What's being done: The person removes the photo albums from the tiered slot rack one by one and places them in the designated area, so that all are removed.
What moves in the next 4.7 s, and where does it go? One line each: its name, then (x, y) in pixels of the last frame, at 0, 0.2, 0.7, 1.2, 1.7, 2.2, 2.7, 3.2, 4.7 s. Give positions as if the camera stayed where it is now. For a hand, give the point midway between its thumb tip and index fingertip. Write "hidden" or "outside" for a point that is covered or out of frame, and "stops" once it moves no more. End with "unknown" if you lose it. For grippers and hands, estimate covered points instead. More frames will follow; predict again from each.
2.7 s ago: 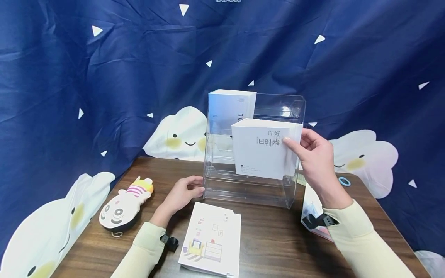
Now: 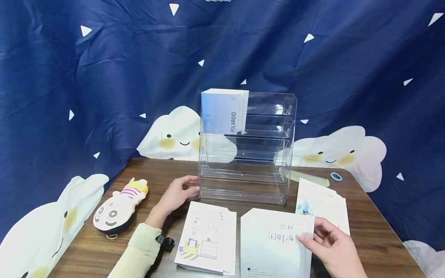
white photo album with Chinese lettering: (277, 246) (277, 245) (277, 242) (274, 242) (270, 240) (267, 241) (267, 243) (264, 243) (263, 242)
right hand: (304, 229) (305, 225) (304, 218) (302, 215) (295, 215) (289, 215) (285, 215) (283, 217) (286, 214)

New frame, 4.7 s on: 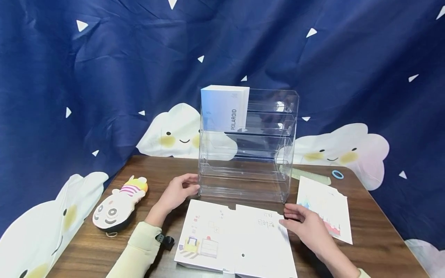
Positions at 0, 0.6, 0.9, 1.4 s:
right hand: (287, 212) (280, 159) (268, 122) (251, 97)

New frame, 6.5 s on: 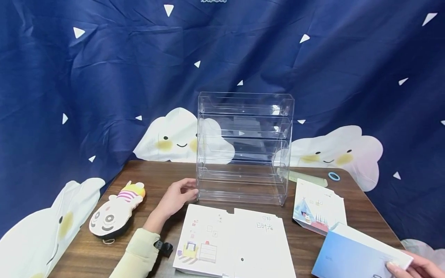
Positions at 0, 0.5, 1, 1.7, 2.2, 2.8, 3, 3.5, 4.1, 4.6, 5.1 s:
blue and white Polaroid album: hidden hidden hidden (339, 261) (333, 259) (325, 258) (323, 257) stops

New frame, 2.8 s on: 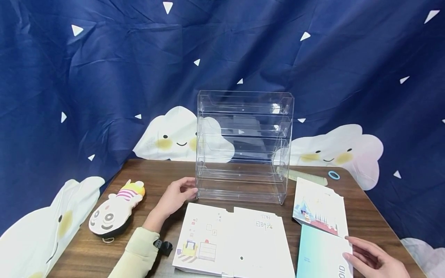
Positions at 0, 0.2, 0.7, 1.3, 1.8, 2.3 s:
right hand: (350, 244) (346, 244) (343, 242) (341, 243) stops

